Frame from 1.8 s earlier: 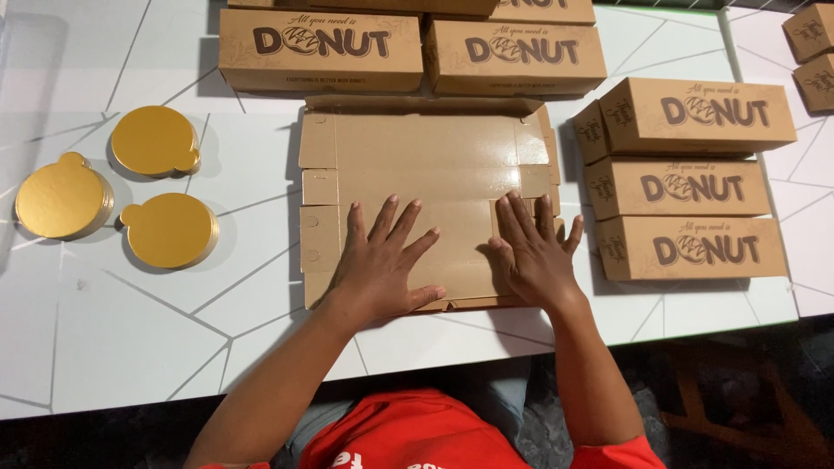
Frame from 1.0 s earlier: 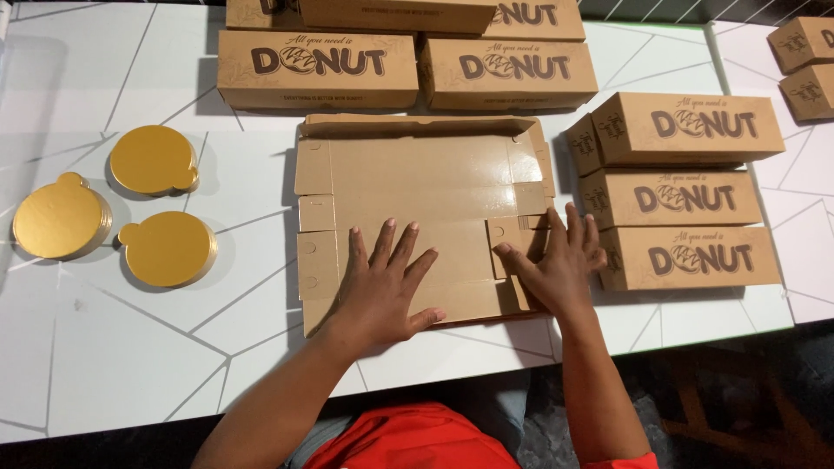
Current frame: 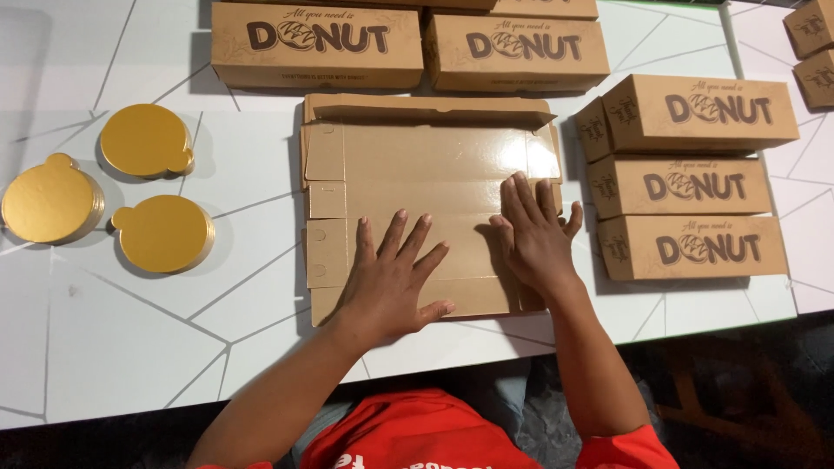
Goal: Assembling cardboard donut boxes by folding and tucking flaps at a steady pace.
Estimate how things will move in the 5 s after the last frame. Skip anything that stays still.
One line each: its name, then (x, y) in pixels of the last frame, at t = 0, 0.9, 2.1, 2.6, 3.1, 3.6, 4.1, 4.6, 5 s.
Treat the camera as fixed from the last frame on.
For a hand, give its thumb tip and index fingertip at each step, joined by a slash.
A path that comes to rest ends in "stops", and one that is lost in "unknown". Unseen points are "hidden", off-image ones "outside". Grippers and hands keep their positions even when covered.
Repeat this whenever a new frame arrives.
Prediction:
left hand: (457, 306)/(443, 248) (455, 302)/(442, 249) (447, 193)/(433, 138) stops
right hand: (497, 221)/(507, 188) (515, 214)/(520, 199) (520, 179)/(561, 160) (529, 150)/(562, 119) (529, 151)/(557, 144) (531, 148)/(553, 118) (522, 145)/(536, 120) (514, 163)/(515, 136) (525, 173)/(518, 150)

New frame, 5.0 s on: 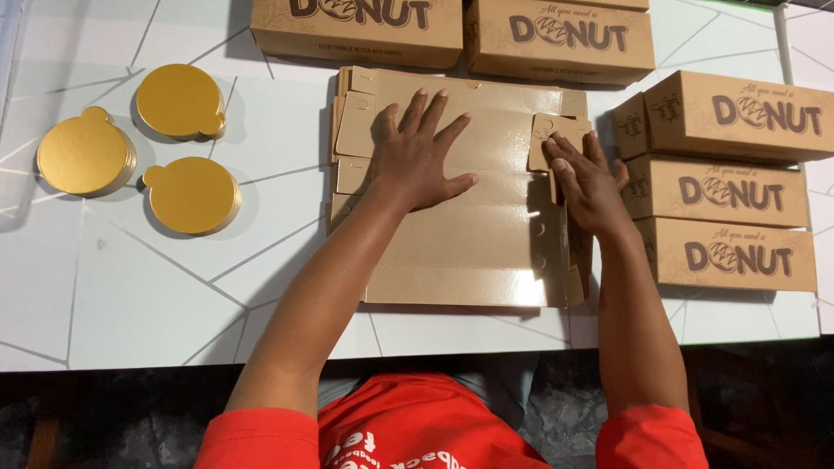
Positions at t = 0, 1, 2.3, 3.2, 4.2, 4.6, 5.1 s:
left hand: (474, 177)/(464, 119) (475, 178)/(465, 115) (391, 113)/(381, 76) (372, 134)/(351, 95) (380, 160)/(360, 127) (385, 131)/(380, 117) (383, 143)/(393, 131)
right hand: (553, 164)/(548, 139) (556, 127)/(547, 102) (517, 139)/(532, 105) stops

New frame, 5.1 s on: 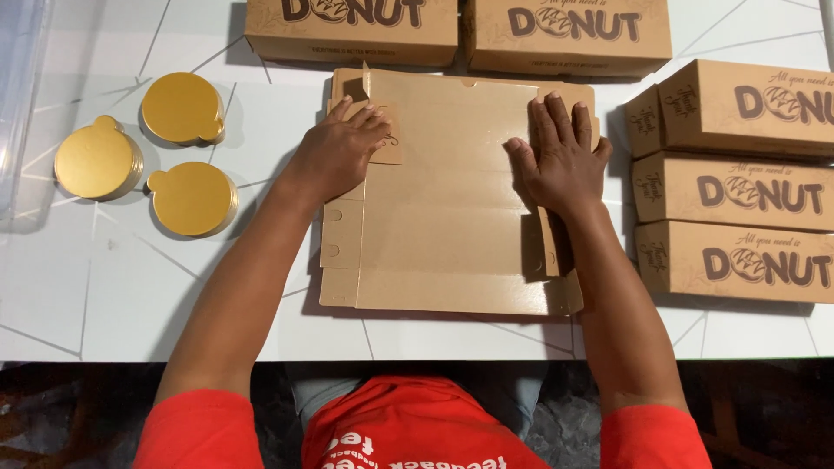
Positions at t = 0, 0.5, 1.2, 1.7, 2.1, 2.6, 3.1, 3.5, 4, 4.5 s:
left hand: (380, 144)/(391, 132) (385, 173)/(397, 152) (352, 209)/(321, 183) (395, 231)/(376, 197) (399, 241)/(376, 196) (388, 254)/(378, 215) (351, 254)/(317, 228) (394, 279)/(370, 224) (421, 301)/(377, 229) (396, 335)/(358, 262)

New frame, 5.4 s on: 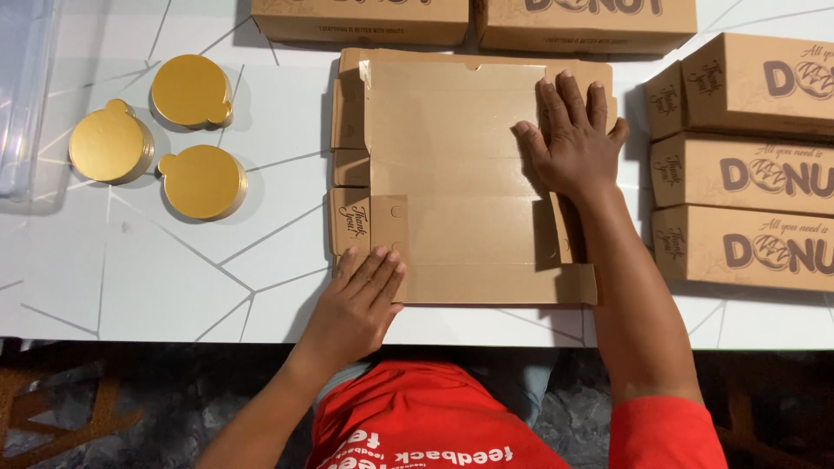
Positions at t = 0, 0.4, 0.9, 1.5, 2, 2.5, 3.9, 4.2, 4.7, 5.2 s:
left hand: (400, 305)/(404, 267) (388, 294)/(411, 271) (383, 326)/(363, 257) (346, 269)/(352, 223) (373, 260)/(341, 236) (379, 271)/(317, 229) (383, 266)/(359, 250) (367, 264)/(350, 240) (324, 246)/(312, 217) (342, 241)/(331, 216)
right hand: (521, 122)/(545, 82) (542, 109)/(551, 78) (568, 226)/(556, 216) (615, 293)/(580, 257) (597, 277)/(581, 259) (592, 257)/(624, 220) (440, 273)/(426, 238) (392, 269)/(395, 253) (386, 267)/(380, 243) (389, 266)/(368, 236)

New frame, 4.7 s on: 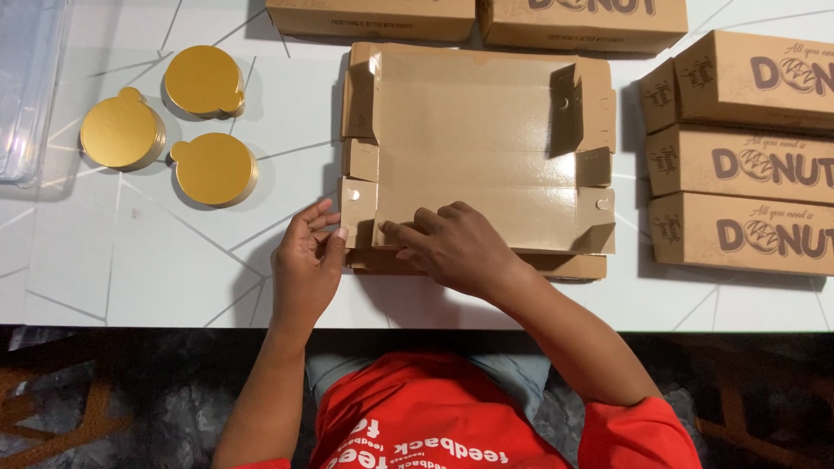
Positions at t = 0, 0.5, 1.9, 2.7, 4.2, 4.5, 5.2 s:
brown cardboard donut box blank: (474, 160) (475, 161) (474, 155) (469, 157) (485, 198) (485, 194) (487, 187)
left hand: (338, 232)/(326, 205) (355, 229)/(343, 205) (368, 223)/(346, 166) (378, 152)/(368, 161) (363, 176)/(375, 159) (367, 174)/(370, 156) (375, 176)/(371, 163)
right hand: (398, 252)/(392, 229) (401, 252)/(381, 224) (459, 243)/(461, 229) (431, 251)/(421, 240) (422, 250)/(424, 217) (368, 218)/(395, 202) (378, 195)/(410, 224)

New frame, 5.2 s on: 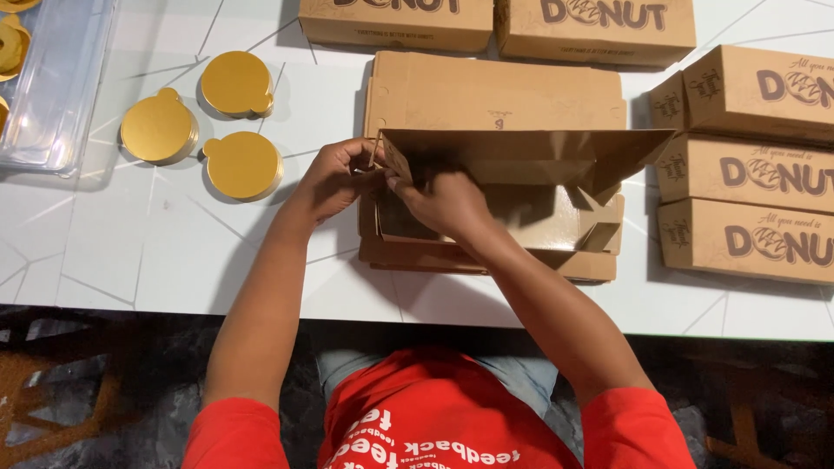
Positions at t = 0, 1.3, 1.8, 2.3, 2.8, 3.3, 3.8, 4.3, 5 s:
brown cardboard donut box blank: (500, 188) (500, 182) (507, 192) (497, 201) (502, 206) (492, 217) (499, 206) (487, 201) (488, 205)
left hand: (393, 175)/(390, 163) (389, 176)/(370, 158) (390, 182)/(385, 156) (393, 211)/(403, 165) (406, 220)/(394, 147) (458, 277)/(462, 269) (440, 234)/(444, 223) (521, 255)/(503, 246) (543, 266)/(514, 246)
right hand: (397, 192)/(426, 221) (406, 183)/(421, 210) (407, 209)/(424, 202) (441, 252)/(446, 246) (491, 248)/(510, 233) (497, 244)/(517, 228) (532, 234)/(542, 219) (553, 252)/(564, 230) (605, 216)/(615, 187)

